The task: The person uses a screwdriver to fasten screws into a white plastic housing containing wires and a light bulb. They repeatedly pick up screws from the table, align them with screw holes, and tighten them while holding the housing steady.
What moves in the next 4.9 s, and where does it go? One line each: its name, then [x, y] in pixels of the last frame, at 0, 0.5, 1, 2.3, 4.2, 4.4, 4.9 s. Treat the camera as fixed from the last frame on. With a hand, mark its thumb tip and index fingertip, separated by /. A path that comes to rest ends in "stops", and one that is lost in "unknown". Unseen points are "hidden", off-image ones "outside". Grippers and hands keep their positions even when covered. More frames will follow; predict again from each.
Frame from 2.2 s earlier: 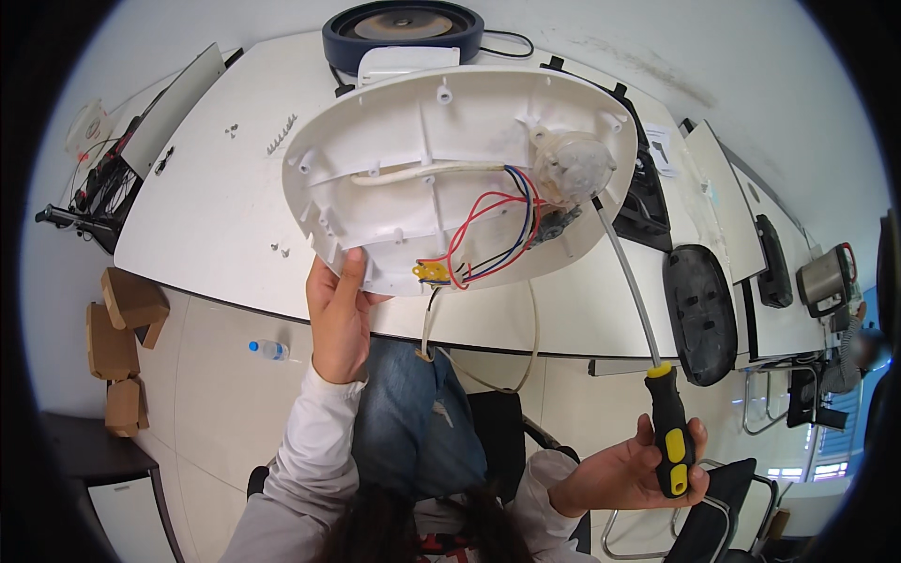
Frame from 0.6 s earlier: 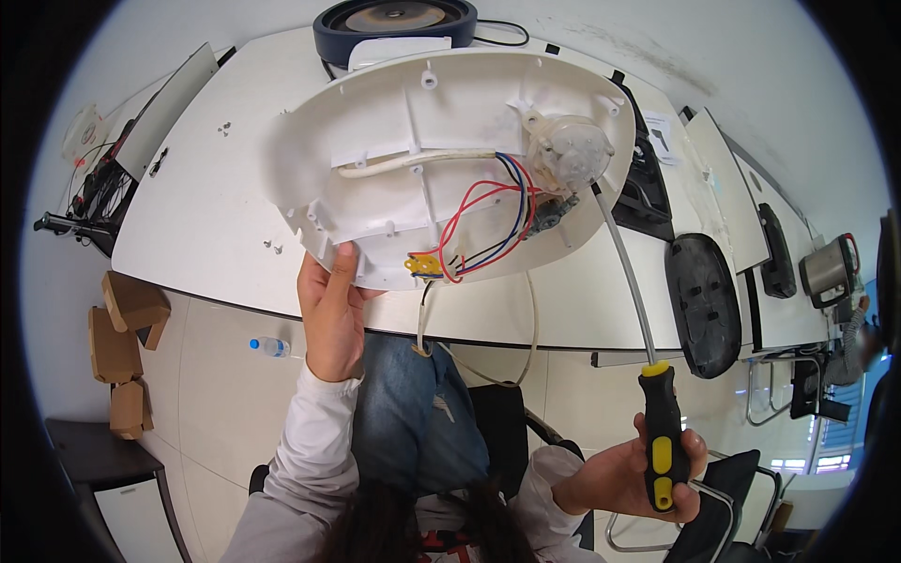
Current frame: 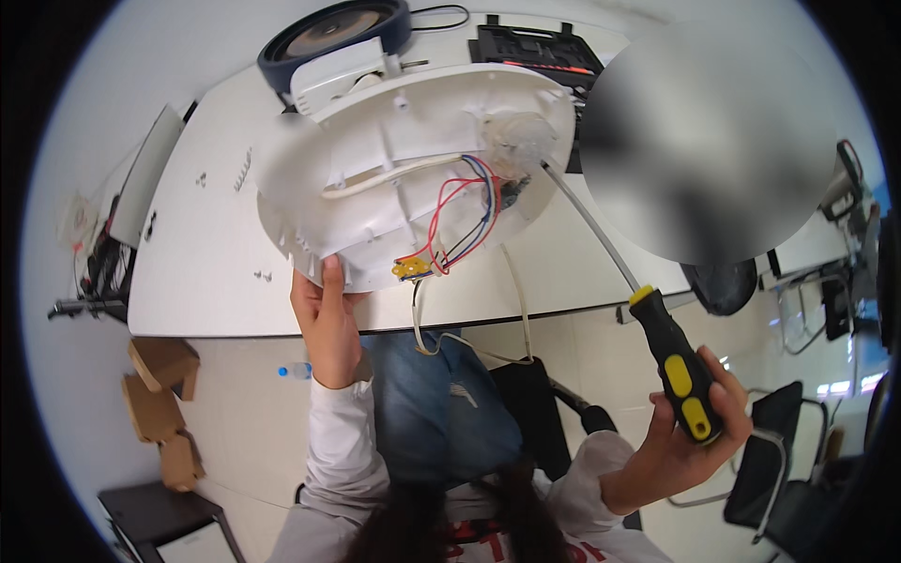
black and yellow screwdriver: [645, 301] [622, 297] [614, 291] [622, 288] [593, 302] stops
white plastic fan housing: [415, 176] [394, 165] [383, 160] [385, 160] hidden [386, 157] [387, 160]
yellow switch with wires: [412, 267] [384, 262] [377, 261] [381, 261] hidden [383, 263] [383, 266]
right hand: [651, 394]/[713, 390] [615, 394]/[692, 386] [596, 392]/[683, 380] [628, 395]/[661, 381] [610, 362]/[636, 323] [604, 353]/[627, 317] [606, 348]/[623, 316]

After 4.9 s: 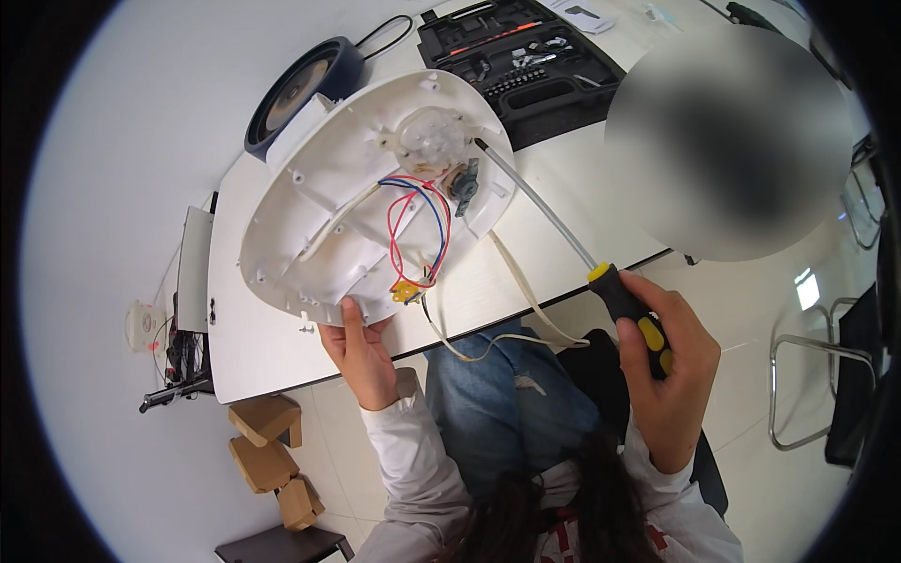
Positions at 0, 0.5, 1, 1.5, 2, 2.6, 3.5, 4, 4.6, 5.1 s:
right hand: [623, 321]/[634, 280] [622, 322]/[635, 280] [613, 327]/[622, 283] [623, 326]/[638, 283] [625, 322]/[638, 280] [623, 322]/[637, 280] [628, 318]/[653, 282] unknown

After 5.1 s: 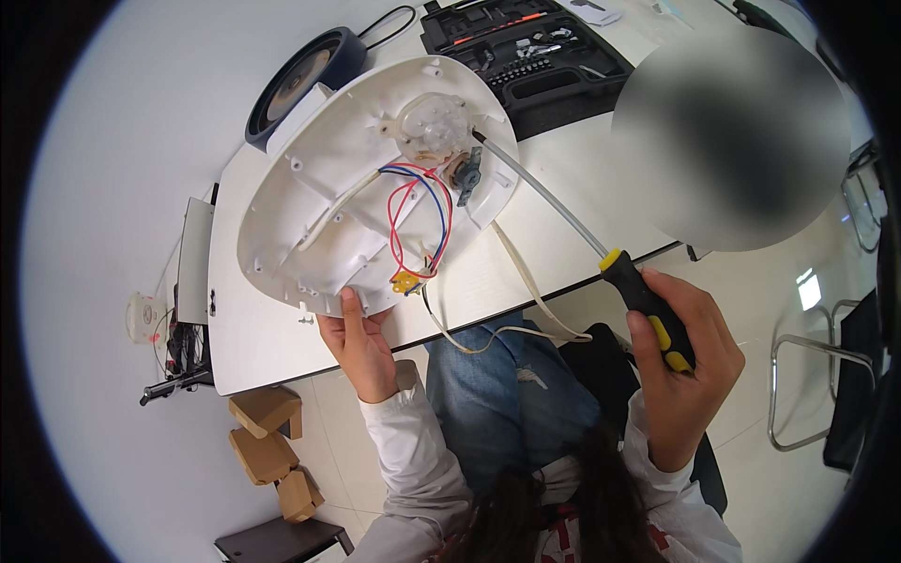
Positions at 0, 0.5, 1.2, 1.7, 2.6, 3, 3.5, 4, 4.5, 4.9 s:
black and yellow screwdriver: [614, 265] [613, 264] [592, 269] [607, 243] [604, 250] [584, 268] [604, 258] [620, 240] stops
white plastic fan housing: [376, 183] [377, 185] [385, 188] [388, 190] [377, 200] stops
yellow switch with wires: [407, 283] [408, 282] [415, 273] [421, 268] [415, 285] [422, 288] stops
right hand: [632, 313]/[656, 277] [634, 313]/[656, 277] [637, 372]/[639, 291] [656, 356]/[642, 318] [660, 365]/[717, 344] [635, 411]/[629, 424] [645, 407]/[658, 407] [690, 367]/[704, 325] [737, 376]/[761, 273] [729, 362]/[715, 276]

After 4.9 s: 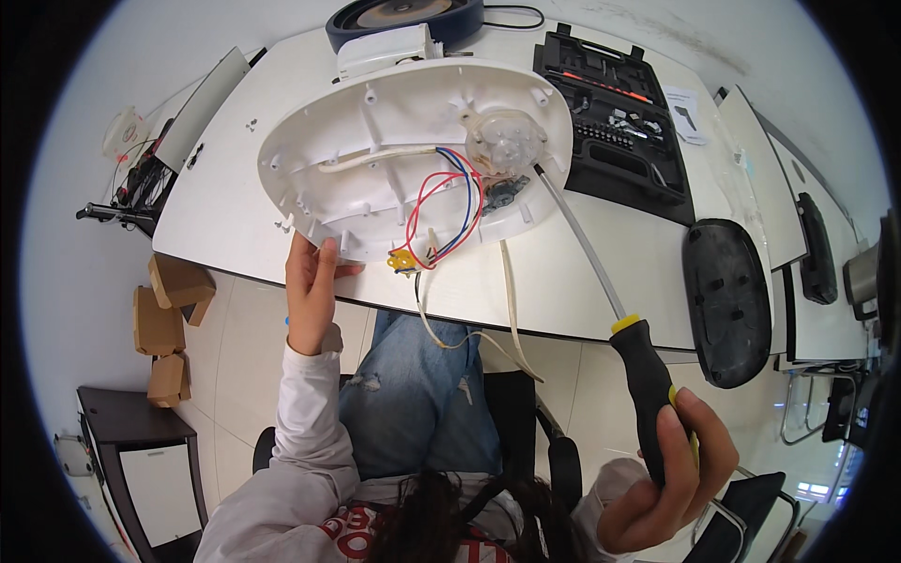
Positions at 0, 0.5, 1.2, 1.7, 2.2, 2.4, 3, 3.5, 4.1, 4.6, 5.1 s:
black and yellow screwdriver: [628, 331] [649, 323] [601, 337] [611, 336] [611, 340] [613, 338] [604, 347] [593, 350] [585, 352] [597, 355] [599, 361]
left hand: [331, 238]/[329, 211] [331, 238]/[329, 212] [582, 412]/[615, 386] [623, 427]/[646, 373] [617, 409]/[637, 360] [615, 411]/[633, 343] [600, 384]/[617, 342] [591, 367]/[612, 334] [579, 348]/[612, 330] [571, 352]/[606, 325] [575, 357]/[605, 331]
right hand: [659, 466]/[683, 400] [669, 449]/[677, 432] [596, 492]/[528, 518] [586, 476]/[681, 446] [547, 482]/[661, 461] [579, 474]/[679, 427] [557, 462]/[653, 428] [557, 457]/[588, 442] [550, 456]/[582, 438] [584, 442]/[589, 432] [587, 455]/[586, 440]

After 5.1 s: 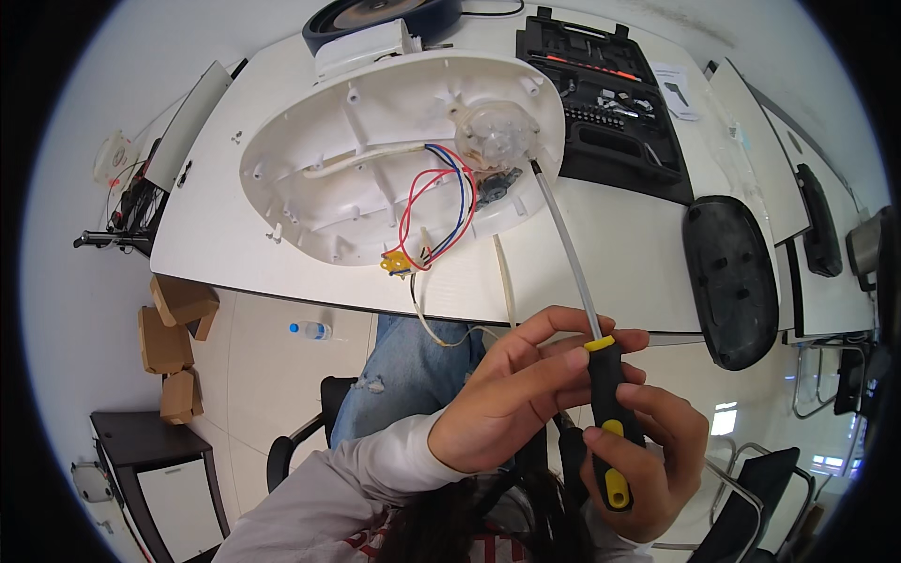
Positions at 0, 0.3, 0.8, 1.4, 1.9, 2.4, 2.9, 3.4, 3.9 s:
black and yellow screwdriver: [601, 350] [610, 357] [666, 442] [684, 459] [646, 455] [627, 444] [636, 414] [571, 380] [576, 378]
small silver screw: [529, 155] [534, 160] [518, 272] [283, 260] [286, 240] [278, 243] stops
left hand: [575, 349]/[606, 319] [586, 358]/[618, 326] [482, 293]/[523, 258] [273, 279]/[270, 263] [281, 249]/[278, 244] [278, 252]/[271, 241] [271, 270]/[267, 250] [296, 305]/[277, 281] [429, 269]/[405, 220]
right hand: [596, 446]/[592, 434] [602, 454]/[602, 442] [668, 520]/[689, 509] [683, 544]/[719, 523] [649, 533]/[684, 510] [625, 518]/[677, 492] [647, 522]/[707, 458] [583, 479]/[637, 435] [587, 472]/[641, 434]

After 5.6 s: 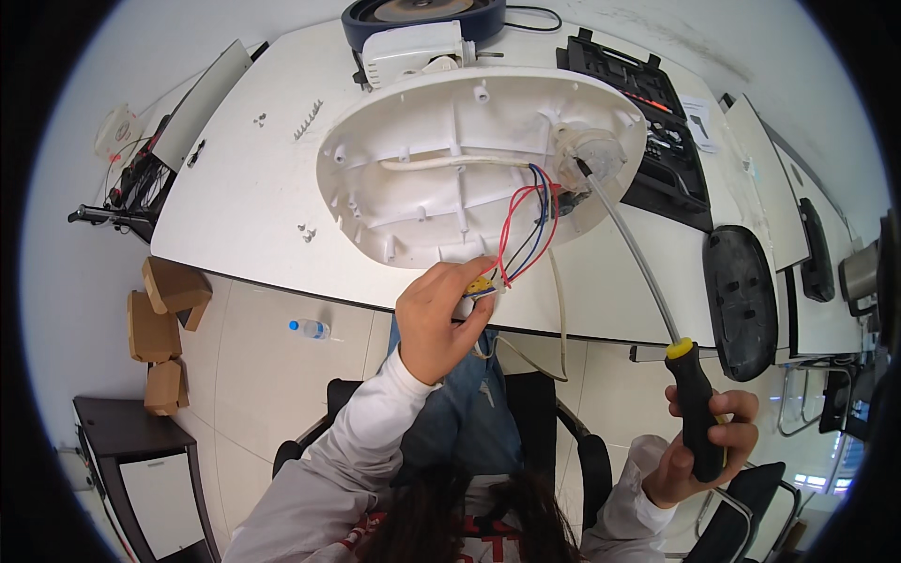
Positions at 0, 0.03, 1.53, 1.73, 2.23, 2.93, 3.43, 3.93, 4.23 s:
black and yellow screwdriver: [681, 355] [681, 354] [648, 373] [648, 371] [658, 365] [657, 371] [660, 374] [660, 369] [699, 350]
left hand: [481, 297]/[482, 263] [481, 297]/[483, 263] [484, 299]/[484, 263] [482, 301]/[471, 255] [590, 427]/[616, 391] [533, 160]/[552, 77] [537, 165]/[561, 86] [547, 166]/[568, 82] [553, 163]/[569, 80]
right hand: [671, 452]/[712, 427] [672, 451]/[713, 427] [617, 461]/[662, 473] [622, 453]/[665, 470] [630, 453]/[646, 485] [627, 466]/[679, 459] [612, 473]/[665, 461] [635, 490]/[674, 449] [711, 448]/[730, 443]

